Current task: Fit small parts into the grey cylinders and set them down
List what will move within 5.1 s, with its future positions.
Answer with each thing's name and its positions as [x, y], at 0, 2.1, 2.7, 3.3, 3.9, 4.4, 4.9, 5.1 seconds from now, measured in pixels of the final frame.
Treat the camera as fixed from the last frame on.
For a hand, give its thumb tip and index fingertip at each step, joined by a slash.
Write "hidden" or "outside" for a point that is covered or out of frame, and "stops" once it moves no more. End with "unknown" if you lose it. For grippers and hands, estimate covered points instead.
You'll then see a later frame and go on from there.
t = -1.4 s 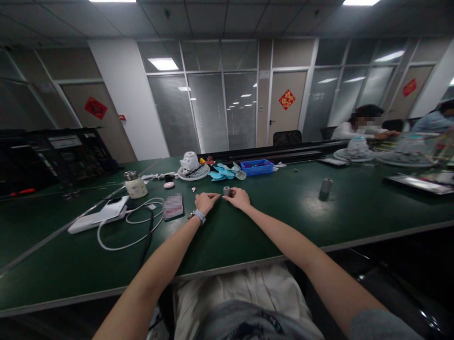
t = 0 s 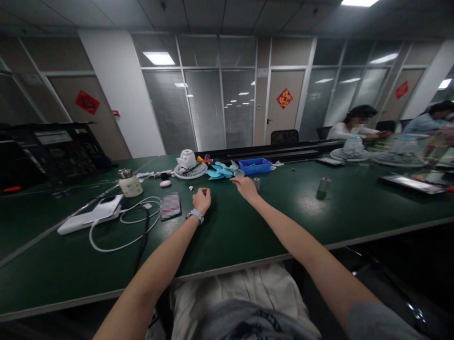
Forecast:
small grey metal cylinder: [257, 184] [257, 184] [257, 184] [256, 182] [225, 189] stops
small dark pin: [231, 180] [254, 176] [255, 175] hidden hidden hidden hidden hidden
small white scrap: [191, 188] hidden hidden [229, 175] hidden hidden hidden hidden
left hand: [208, 189]/[208, 190] [196, 187]/[194, 188] [198, 185]/[196, 187] [222, 181]/[230, 180] unknown
right hand: [235, 183]/[229, 181] [256, 176]/[254, 176] [256, 177]/[254, 175] [252, 185]/[256, 180] [221, 193]/[224, 186] stops

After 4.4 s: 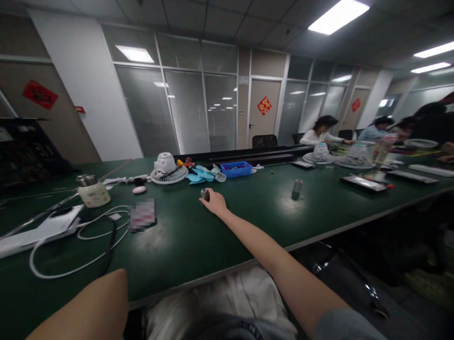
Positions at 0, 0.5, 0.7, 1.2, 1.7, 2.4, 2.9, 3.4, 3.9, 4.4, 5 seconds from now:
small grey metal cylinder: [205, 195] [207, 194] [205, 197] [204, 194] [239, 182] [238, 187] [238, 187] [238, 187] [238, 187] [238, 186] [206, 194]
small dark pin: hidden hidden hidden [197, 197] [198, 201] [196, 205] [236, 176] [236, 179] [237, 179] hidden hidden
right hand: [200, 199]/[206, 190] [202, 199]/[206, 191] [202, 198]/[206, 191] [201, 199]/[206, 192] [233, 184]/[238, 180] [196, 204]/[193, 203] [237, 178]/[235, 177] [239, 179]/[236, 178] [238, 179]/[236, 179] [235, 189]/[241, 183] [202, 199]/[208, 193]

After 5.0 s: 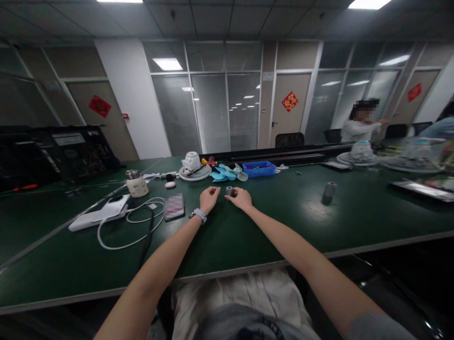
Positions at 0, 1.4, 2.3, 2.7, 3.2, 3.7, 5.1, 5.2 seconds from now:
small grey metal cylinder: [229, 192] [263, 185] [261, 187] [261, 187] [261, 187] [261, 187] [227, 192] [231, 190]
small dark pin: hidden hidden [223, 199] [258, 176] [260, 177] hidden [219, 199] [219, 198]
left hand: [220, 188]/[220, 190] [213, 189]/[209, 187] [213, 188]/[204, 187] [213, 189]/[204, 187] [213, 189]/[205, 187] [214, 189]/[205, 187] [219, 196]/[216, 197] [220, 196]/[217, 196]
right hand: [226, 197]/[231, 191] [258, 187]/[264, 185] [227, 200]/[220, 199] [258, 180]/[254, 174] [263, 180]/[259, 175] [259, 185]/[266, 178] [224, 196]/[227, 189] [229, 194]/[232, 187]

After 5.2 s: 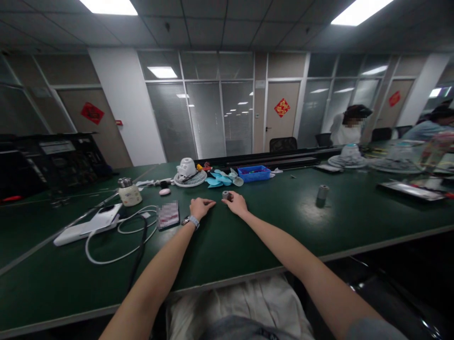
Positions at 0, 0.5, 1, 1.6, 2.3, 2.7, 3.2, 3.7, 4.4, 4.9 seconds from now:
small grey metal cylinder: [226, 195] [257, 190] [257, 191] [257, 191] [257, 191] [259, 188] [237, 193] [224, 198] [241, 189] [252, 192]
small dark pin: [214, 204] hidden hidden [246, 183] [254, 182] hidden hidden hidden [215, 204] [215, 206]
left hand: [215, 202]/[212, 202] [212, 197]/[207, 195] [207, 194]/[203, 194] [209, 195]/[205, 196] [209, 196]/[205, 197] [210, 197]/[205, 197] [212, 197]/[209, 195] [222, 192]/[221, 193] [215, 200]/[212, 200] [208, 200]/[207, 203]
right hand: [224, 199]/[227, 192] [255, 192]/[259, 187] [214, 207]/[209, 202] [250, 186]/[243, 183] [258, 184]/[252, 181] [254, 187]/[258, 180] [234, 198]/[236, 192] [219, 204]/[220, 199] [236, 193]/[238, 190] [245, 192]/[252, 180]

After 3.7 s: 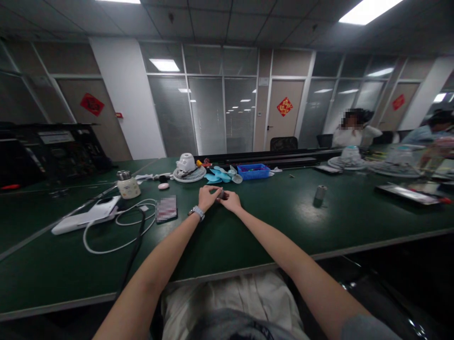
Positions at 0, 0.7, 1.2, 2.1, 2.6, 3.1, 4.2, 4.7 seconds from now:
small grey metal cylinder: [222, 195] [240, 186] [251, 189] [251, 189] [251, 189] [251, 189] [222, 194] [222, 193]
small dark pin: hidden [213, 200] [213, 201] [234, 182] [250, 180] hidden hidden [215, 198]
left hand: [221, 188]/[220, 189] [214, 196]/[210, 196] [206, 195]/[206, 198] [206, 196]/[205, 198] [208, 195]/[205, 198] [208, 195]/[205, 197] [221, 187]/[219, 188] [216, 195]/[213, 196]
right hand: [217, 200]/[218, 195] [235, 189]/[237, 186] [244, 189]/[251, 178] [238, 188]/[232, 180] [252, 184]/[248, 177] [247, 186]/[253, 177] [218, 198]/[221, 191] [218, 198]/[222, 191]

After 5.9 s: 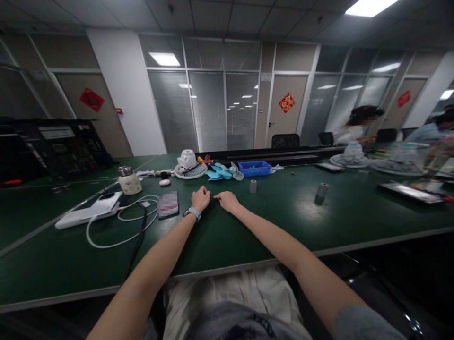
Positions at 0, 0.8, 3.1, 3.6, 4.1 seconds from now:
small grey metal cylinder: [253, 186] [253, 186] [226, 190] [228, 187] [249, 186]
small dark pin: [215, 198] [251, 176] hidden [215, 197] [214, 197]
left hand: [207, 192]/[208, 195] [210, 191]/[208, 193] [224, 182]/[223, 182] [216, 195]/[213, 195] [210, 189]/[210, 196]
right hand: [219, 199]/[211, 198] [253, 177]/[248, 175] [221, 194]/[224, 190] [223, 191]/[226, 187] [244, 189]/[250, 182]

